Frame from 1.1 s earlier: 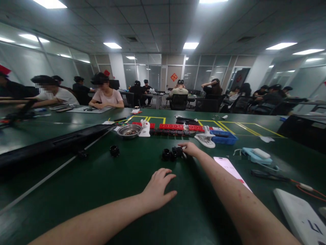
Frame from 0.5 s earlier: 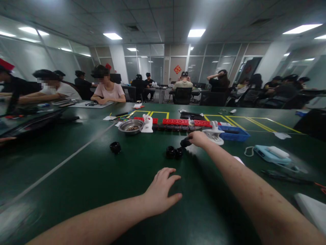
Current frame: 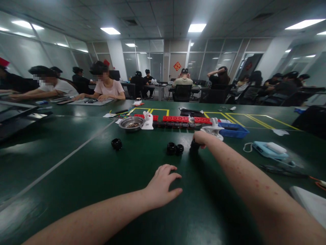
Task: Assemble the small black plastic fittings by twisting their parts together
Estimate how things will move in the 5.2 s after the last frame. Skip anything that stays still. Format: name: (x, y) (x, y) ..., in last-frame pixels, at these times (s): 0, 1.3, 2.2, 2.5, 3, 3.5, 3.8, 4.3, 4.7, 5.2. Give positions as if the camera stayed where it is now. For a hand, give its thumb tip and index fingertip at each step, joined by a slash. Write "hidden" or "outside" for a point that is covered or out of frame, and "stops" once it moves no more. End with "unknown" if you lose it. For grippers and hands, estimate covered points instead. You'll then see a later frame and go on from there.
black plastic threaded fitting: (195, 145) (175, 189) (174, 183) stops
left hand: (181, 191)/(183, 177) (178, 205)/(172, 188) (177, 197)/(175, 182) (178, 198)/(174, 182) (179, 199)/(175, 181) (178, 200)/(176, 179) (178, 199)/(175, 179) (178, 197)/(176, 179) stops
right hand: (192, 144)/(194, 144) (175, 199)/(176, 171) (176, 189)/(177, 169) (175, 188)/(179, 167) (176, 187)/(178, 167) (178, 185)/(179, 164) (177, 186)/(181, 164) (177, 187)/(180, 165) (177, 186)/(180, 166) (177, 186)/(179, 168)

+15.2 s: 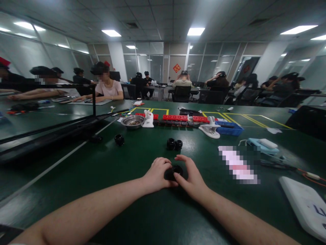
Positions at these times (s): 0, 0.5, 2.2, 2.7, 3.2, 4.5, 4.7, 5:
right hand: (177, 173)/(177, 158) (177, 174)/(177, 158) (173, 217)/(160, 205) (174, 175)/(170, 162) (173, 175)/(171, 161) (175, 173)/(171, 163) (175, 170)/(174, 159) (177, 173)/(173, 159)

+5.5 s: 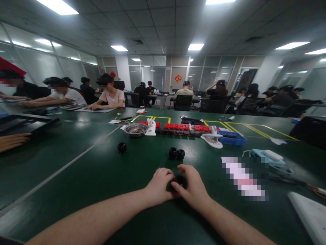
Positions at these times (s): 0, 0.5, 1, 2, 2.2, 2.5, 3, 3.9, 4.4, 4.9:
right hand: (178, 182)/(178, 169) (178, 180)/(178, 170) (179, 183)/(179, 170) (182, 184)/(178, 168) (180, 183)/(179, 170) (178, 182)/(180, 168) (181, 183)/(178, 169) (181, 188)/(175, 171) (180, 186)/(178, 173) (176, 188)/(179, 177)

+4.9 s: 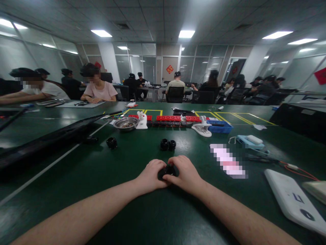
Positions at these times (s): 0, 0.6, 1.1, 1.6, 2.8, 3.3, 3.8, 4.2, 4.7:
right hand: (167, 176)/(169, 166) (173, 176)/(167, 163) (174, 170)/(168, 157) (173, 180)/(164, 165) (169, 173)/(168, 156) (172, 177)/(165, 163) (172, 180)/(163, 164) (169, 175)/(166, 159) (170, 175)/(166, 160)

